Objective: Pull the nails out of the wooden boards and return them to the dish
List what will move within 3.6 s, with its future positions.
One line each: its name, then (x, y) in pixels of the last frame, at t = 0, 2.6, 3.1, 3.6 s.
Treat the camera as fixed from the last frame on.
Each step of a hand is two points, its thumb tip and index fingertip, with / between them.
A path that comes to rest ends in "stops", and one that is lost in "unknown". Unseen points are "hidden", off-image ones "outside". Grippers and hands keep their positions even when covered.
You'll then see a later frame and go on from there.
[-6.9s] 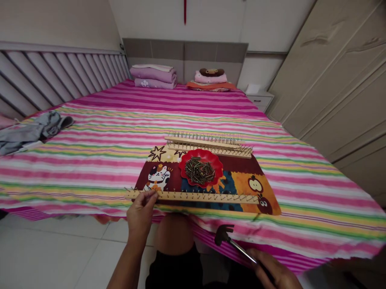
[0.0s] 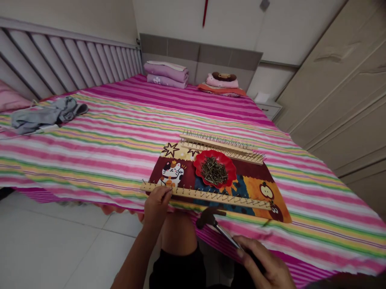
claw hammer: (227, 235) (261, 255) (250, 255) (238, 255)
long wooden board with nails: (207, 196) (221, 196) (211, 197) (209, 197)
left hand: (172, 188)/(170, 189) (198, 175)/(190, 174) (158, 185)/(155, 187) (166, 186)/(162, 189)
right hand: (240, 252)/(231, 237) (272, 269)/(262, 255) unknown

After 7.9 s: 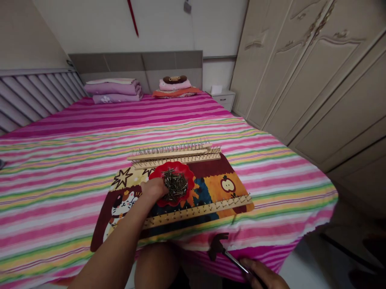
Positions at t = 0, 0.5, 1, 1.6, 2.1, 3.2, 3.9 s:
claw hammer: hidden hidden (234, 263) (231, 267) (230, 267) (205, 277) (136, 242)

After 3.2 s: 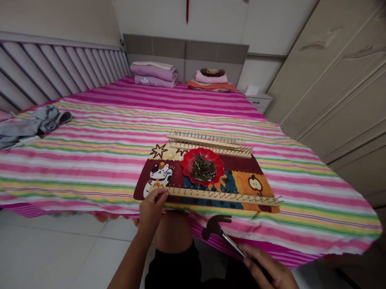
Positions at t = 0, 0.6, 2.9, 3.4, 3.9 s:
claw hammer: (233, 244) (186, 197) hidden (246, 249) (246, 251)
left hand: (166, 191)/(164, 191) (167, 191)/(166, 191) (199, 158)/(193, 158) unknown
right hand: (244, 262)/(235, 245) (195, 205)/(186, 194) unknown

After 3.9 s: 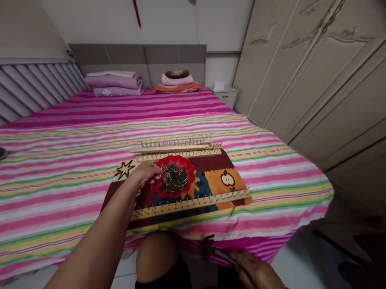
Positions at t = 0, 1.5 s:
claw hammer: (224, 257) (147, 240)
left hand: (163, 163)/(161, 168) (125, 220)/(125, 218)
right hand: (238, 265)/(226, 256) (160, 252)/(148, 239)

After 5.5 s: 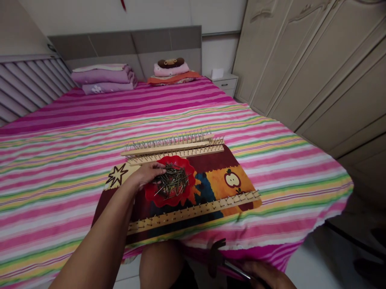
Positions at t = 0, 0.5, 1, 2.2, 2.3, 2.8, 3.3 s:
claw hammer: hidden hidden (234, 271) outside outside (114, 261) (132, 287)
long wooden board with nails: (187, 214) (187, 214) (187, 214) (182, 218) (183, 219) (185, 219) (179, 220)
left hand: (167, 165)/(166, 168) (163, 181)/(156, 184) (160, 183)/(154, 186) (106, 240)/(107, 238) stops

